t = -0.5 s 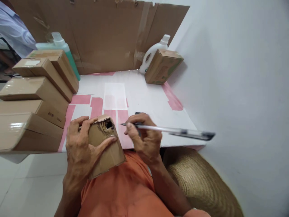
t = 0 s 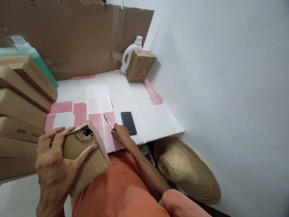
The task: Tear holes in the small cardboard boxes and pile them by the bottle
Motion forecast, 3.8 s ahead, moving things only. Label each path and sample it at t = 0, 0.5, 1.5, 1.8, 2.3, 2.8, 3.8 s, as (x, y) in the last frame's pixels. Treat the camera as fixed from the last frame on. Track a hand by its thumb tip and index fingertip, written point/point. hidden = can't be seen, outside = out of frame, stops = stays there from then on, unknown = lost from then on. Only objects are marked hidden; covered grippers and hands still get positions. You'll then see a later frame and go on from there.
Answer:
small cardboard box with torn corner hole: (87, 158) (88, 159) (71, 150) (68, 151) (75, 154) (84, 157) (85, 157)
black smartphone: (129, 123) (128, 123) (97, 157) (94, 160) (104, 150) (124, 123) (123, 122)
left hand: (92, 140)/(72, 127) (92, 141)/(73, 127) (74, 145)/(72, 133) (67, 148)/(73, 141) (80, 142)/(72, 128) (90, 139)/(71, 124) (90, 140)/(71, 124)
right hand: (113, 131)/(114, 131) (125, 130)/(133, 125) (119, 137)/(85, 155) (107, 143)/(82, 157) (117, 131)/(95, 147) (127, 115)/(121, 123) (122, 125)/(128, 120)

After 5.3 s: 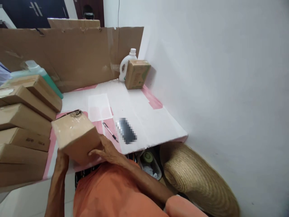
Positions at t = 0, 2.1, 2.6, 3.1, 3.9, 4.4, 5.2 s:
small cardboard box with torn corner hole: (77, 136) (146, 80) (143, 83) stops
cardboard box with black-marked corner hole: (22, 166) (22, 166) (22, 166) (22, 166) (73, 133) (79, 122) (89, 156)

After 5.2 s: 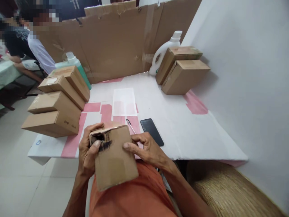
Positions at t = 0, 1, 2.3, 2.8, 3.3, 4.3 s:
cardboard box with black-marked corner hole: (115, 157) (118, 188) (133, 186) (133, 185) (132, 183) (128, 181)
clear pen with black cap: (131, 126) (131, 126) (183, 180) (191, 192) (181, 140) (135, 128)
left hand: (99, 140)/(101, 126) (107, 160)/(103, 148) (126, 171)/(115, 142) (127, 172)/(116, 143) (122, 170)/(113, 144) (120, 163)/(112, 141)
right hand: (124, 146)/(138, 154) (109, 157)/(115, 145) (139, 168)/(134, 163) (136, 164)/(132, 165) (162, 138)/(157, 142) (148, 140)/(157, 134)

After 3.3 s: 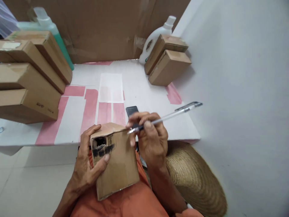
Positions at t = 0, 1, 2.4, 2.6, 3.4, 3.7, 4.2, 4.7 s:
cardboard box with black-marked corner hole: (116, 162) (112, 160) hidden (97, 169) (107, 158) (107, 158) (105, 157) (103, 150)
clear pen with black cap: (165, 118) (121, 113) stops
black smartphone: (132, 112) (134, 116) (101, 172) (119, 153) (139, 118) stops
left hand: (107, 151)/(98, 127) (104, 145)/(97, 125) unknown
right hand: (148, 117)/(142, 122) (132, 125)/(141, 120) (121, 146)/(86, 168) (142, 140)/(106, 147) (143, 115)/(142, 121) (140, 119)/(143, 118) (132, 120)/(144, 116) (134, 120)/(144, 116)

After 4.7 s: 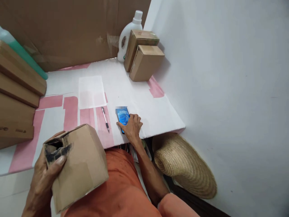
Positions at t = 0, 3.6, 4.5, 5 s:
cardboard box with black-marked corner hole: (79, 168) (58, 129) (154, 65) (147, 69)
right hand: (119, 122)/(128, 116) (84, 128)/(84, 118) (158, 78)/(159, 80) (135, 91)/(137, 93)

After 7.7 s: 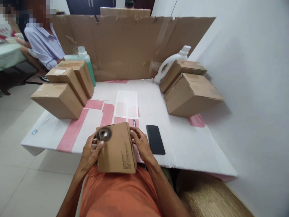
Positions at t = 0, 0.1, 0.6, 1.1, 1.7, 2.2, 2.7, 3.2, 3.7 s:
printed cardboard box with black-ringed hole: (116, 148) (117, 148) (118, 154) (114, 165) (119, 158) (120, 157) (121, 159) (122, 158) (121, 157)
clear pen with black cap: (135, 123) (135, 123) (135, 123) (135, 123) (143, 128) (155, 133) (142, 141) (161, 130) (144, 124)
left hand: (103, 140)/(99, 132) (102, 142)/(98, 132) (110, 143)/(103, 129) (103, 147)/(96, 134) (107, 140)/(104, 128) (114, 148)/(104, 128) (116, 149)/(107, 128) (117, 148)/(106, 127) (116, 147)/(104, 127)
right hand: (130, 130)/(127, 130) (132, 129)/(126, 131) (128, 140)/(128, 136) (108, 142)/(113, 130) (138, 136)/(138, 134) (136, 131)/(136, 132) (121, 142)/(119, 142) (138, 129)/(137, 133) (138, 132)/(141, 129)

